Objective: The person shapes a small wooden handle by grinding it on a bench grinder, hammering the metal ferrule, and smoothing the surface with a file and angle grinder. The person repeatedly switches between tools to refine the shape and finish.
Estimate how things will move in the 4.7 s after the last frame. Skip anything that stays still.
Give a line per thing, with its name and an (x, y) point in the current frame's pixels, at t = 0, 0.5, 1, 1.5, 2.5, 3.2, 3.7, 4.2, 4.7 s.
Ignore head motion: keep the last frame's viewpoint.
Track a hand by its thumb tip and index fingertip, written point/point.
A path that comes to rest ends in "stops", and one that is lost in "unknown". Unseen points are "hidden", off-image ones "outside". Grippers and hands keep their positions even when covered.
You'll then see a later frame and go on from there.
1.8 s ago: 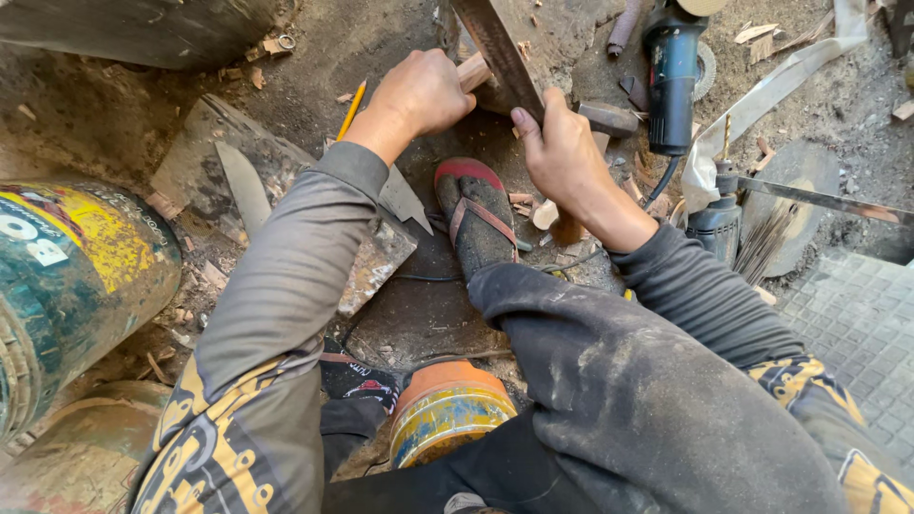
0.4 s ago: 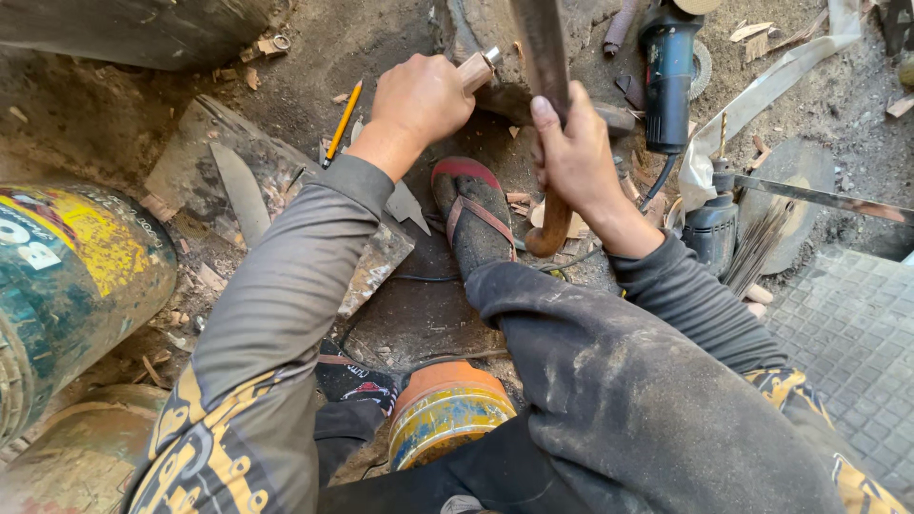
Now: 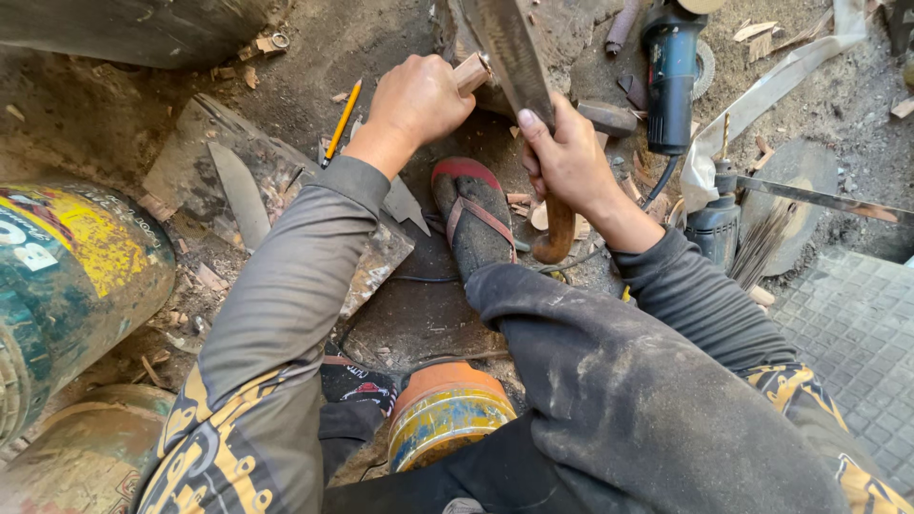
machete with curved wooden grip: (523, 79) (527, 88) (521, 88) (529, 79) (492, 56) (481, 63) (497, 61) (503, 63) (503, 74)
left hand: (465, 97)/(446, 90) (455, 99)/(440, 88) (455, 88)/(444, 87) (461, 102)/(446, 91) (471, 101)/(454, 96) (466, 98)/(452, 99) (468, 105)/(453, 107) (467, 108)/(453, 107) (466, 100)/(455, 95)
right hand: (524, 115)/(522, 114) (516, 101)/(524, 124) (512, 87)/(506, 121) (525, 111)/(539, 98) (519, 95)/(535, 93) (534, 102)/(538, 94) (512, 106)/(532, 105) stops

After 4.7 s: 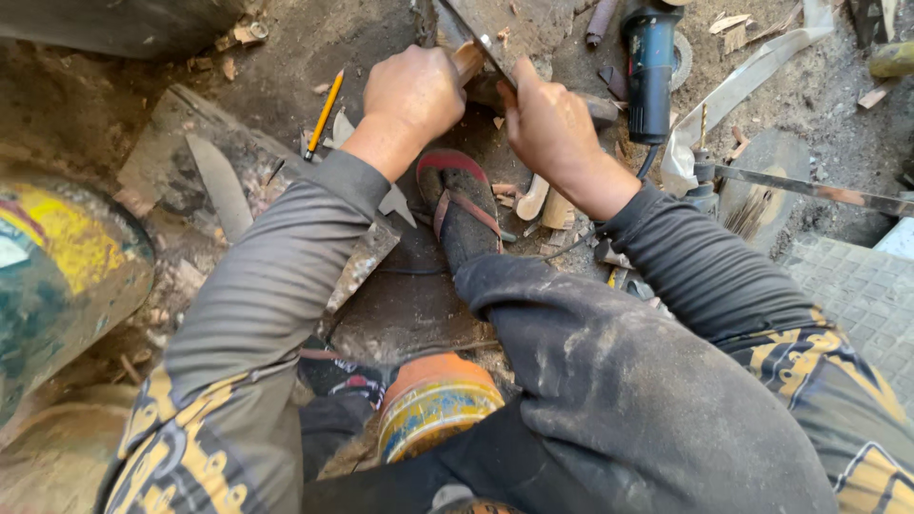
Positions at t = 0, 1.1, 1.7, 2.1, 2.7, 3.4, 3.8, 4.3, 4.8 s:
wooden handle with metal ferrule: (466, 61) (454, 81) (469, 69) (477, 63) (480, 67) (483, 78) (487, 83) (453, 91) (452, 79)
machete with curved wooden grip: (488, 57) (607, 71) (669, 60) (769, 57) (733, 48) stops
blue angle grinder: (650, 64) (650, 64) (650, 64) (650, 64) (692, 73) (594, 179) (595, 152) (594, 128) (543, 114)
left hand: (452, 86)/(440, 81) (463, 93)/(447, 98) (467, 96)/(444, 90) (471, 93)/(447, 88) (468, 97)/(451, 89) (470, 107)/(456, 96) (471, 113)/(457, 104) (458, 108)/(441, 97) (434, 90)/(421, 67)
right hand: (506, 91)/(521, 88) (594, 92)/(594, 101) (660, 89)/(666, 71) (738, 79)/(769, 84) (675, 71)/(687, 50) (652, 182)/(575, 180) (662, 126)/(589, 135) (655, 96)/(588, 109) (582, 73)/(539, 105)

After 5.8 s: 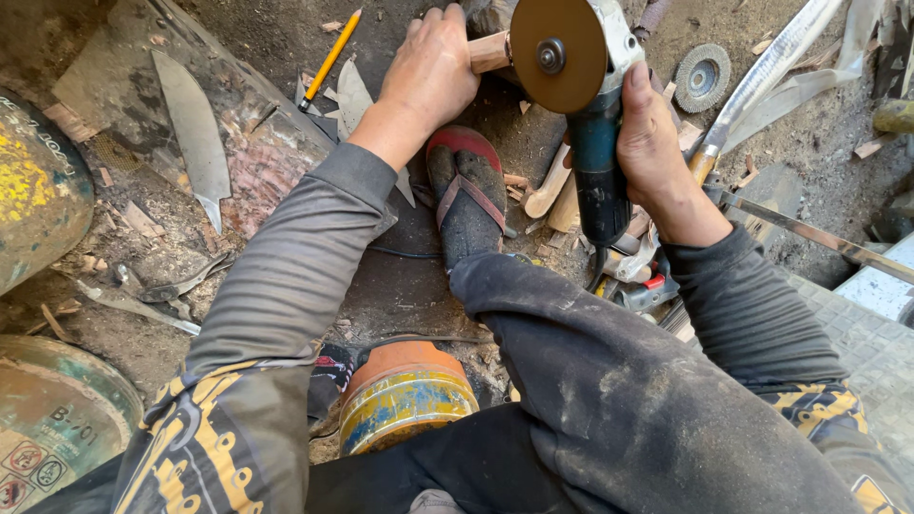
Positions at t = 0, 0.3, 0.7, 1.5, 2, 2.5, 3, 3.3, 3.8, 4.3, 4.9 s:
wooden handle with metal ferrule: (487, 53) (488, 52) (488, 54) (497, 63) (497, 63) (499, 64) (503, 66) (518, 92) (498, 149) (506, 177) outside
blue angle grinder: (591, 114) (589, 114) (591, 114) (598, 115) (601, 117) (590, 110) (772, 107) (891, 93) outside outside outside
wooden-handled hammer: (566, 208) (566, 208) (566, 208) (566, 208) (566, 208) (566, 208) (566, 208) (566, 208) (566, 208) (566, 208) (641, 141)
left hand: (461, 67)/(455, 24) (460, 70)/(454, 32) (458, 67)/(453, 32) (455, 72)/(448, 54) (456, 73)/(449, 53) (457, 74)/(448, 56) (483, 88)/(464, 67) (536, 111)/(505, 88) (505, 132)/(508, 133) (483, 151)/(531, 153) outside
right hand: (647, 71)/(580, 87) (645, 69)/(579, 90) (647, 68)/(579, 100) (653, 81)/(590, 103) (656, 75)/(590, 92) (653, 76)/(591, 96) (759, 113)/(670, 104) (788, 87)/(707, 76) (711, 109)/(673, 114) (671, 144)/(702, 157) (608, 153)/(601, 166)

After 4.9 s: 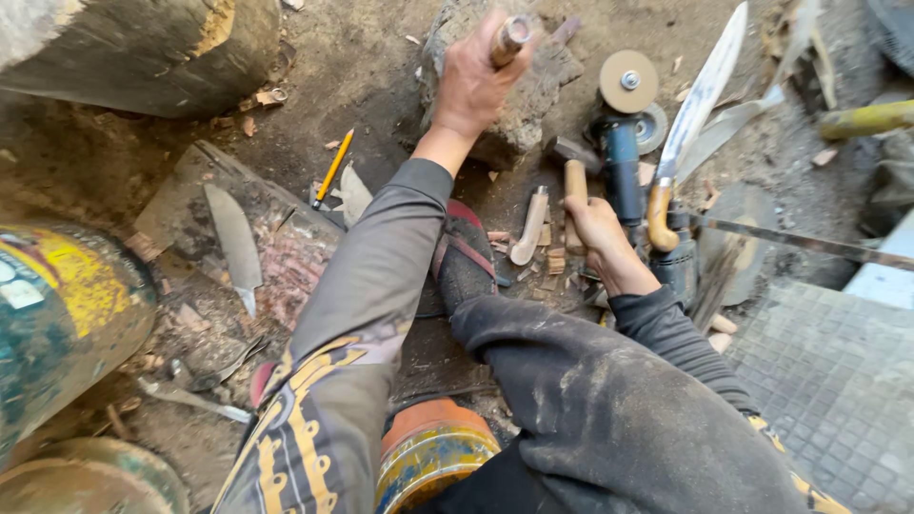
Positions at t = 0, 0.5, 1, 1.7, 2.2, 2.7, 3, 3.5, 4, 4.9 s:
wooden handle with metal ferrule: (504, 47) (528, 47) (536, 37) (523, 49) (527, 51) (521, 41) (519, 36) (518, 39) (542, 62) (526, 37)
wooden-handled hammer: (576, 188) (665, 104) (589, 103) (608, 59) (593, 60) outside (624, 79) (621, 73) (583, 47) outside
left hand: (540, 49)/(515, 46) (538, 49)/(515, 54) (536, 47)/(520, 35) (546, 49)/(515, 57) (541, 51)/(516, 59) (536, 49)/(514, 55) (542, 49)/(522, 28) (532, 37)/(516, 24) (541, 41)/(526, 31) (540, 42)/(525, 17)
right hand: (564, 204)/(563, 216) (666, 166)/(663, 161) (573, 136)/(587, 132) (607, 101)/(614, 121) (607, 74)/(616, 88) (688, 41)/(687, 19) (620, 113)/(621, 136) (613, 105)/(613, 116) (596, 61)/(619, 66) outside/(730, 46)

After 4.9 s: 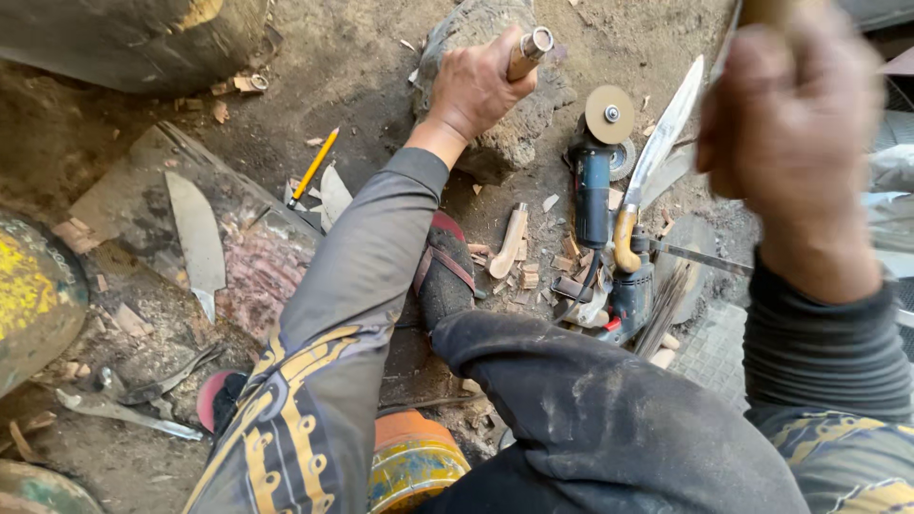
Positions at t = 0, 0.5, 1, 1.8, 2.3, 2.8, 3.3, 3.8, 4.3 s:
wooden handle with metal ferrule: (524, 57) (533, 62) (515, 41) (512, 173) (511, 200) (504, 202) (504, 197) (447, 142) (436, 129)
machete with curved wooden grip: (657, 150) (657, 150) (657, 150) (657, 150) (657, 150) (686, 156) (714, 152) (815, 156) (554, 129)
wooden-handled hammer: (771, 14) (679, 41) (630, 74) (532, 204) (538, 210) stops
left hand: (537, 64)/(525, 38) (535, 68)/(520, 50) (528, 74)/(507, 52) (507, 161)/(513, 120) (502, 170)/(527, 175) (503, 167)/(519, 138) (502, 162)/(508, 149) (461, 152)/(456, 120) (443, 147)/(418, 126)
right hand: (753, 55)/(733, 95) (670, 98)/(669, 122) (610, 114)/(609, 138) (512, 213)/(531, 221) (545, 198)/(558, 206) (621, 206)/(650, 207) (667, 179)/(656, 192) (608, 195)/(581, 227) (490, 183)/(497, 205)

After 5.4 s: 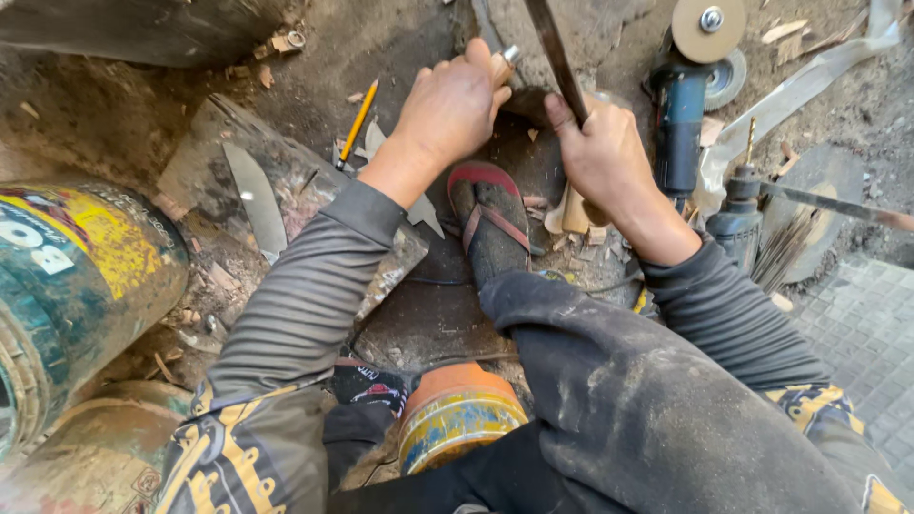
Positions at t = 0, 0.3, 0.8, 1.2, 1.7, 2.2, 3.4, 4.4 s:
wooden handle with metal ferrule: (497, 70) (500, 74) (492, 83) (491, 73) (487, 73) (488, 76) (519, 54) outside
machete with curved wooden grip: (560, 69) (525, 63) (503, 58) (578, 66) (536, 80) (533, 75) (648, 60) (648, 60)
wooden-handled hammer: (577, 211) (577, 211) (577, 211) (577, 211) (577, 211) (577, 211) (599, 140) outside
left hand: (506, 94)/(476, 69) (506, 95)/(476, 68) (501, 92)/(483, 83) (506, 93)/(470, 72) (503, 98)/(468, 75) (500, 95)/(466, 70) (566, 50)/(543, 42) outside
right hand: (547, 99)/(566, 121) (525, 112)/(548, 140) (559, 101)/(566, 105) (552, 95)/(564, 142) (524, 111)/(550, 159) (540, 95)/(562, 154) (578, 157)/(613, 146) outside

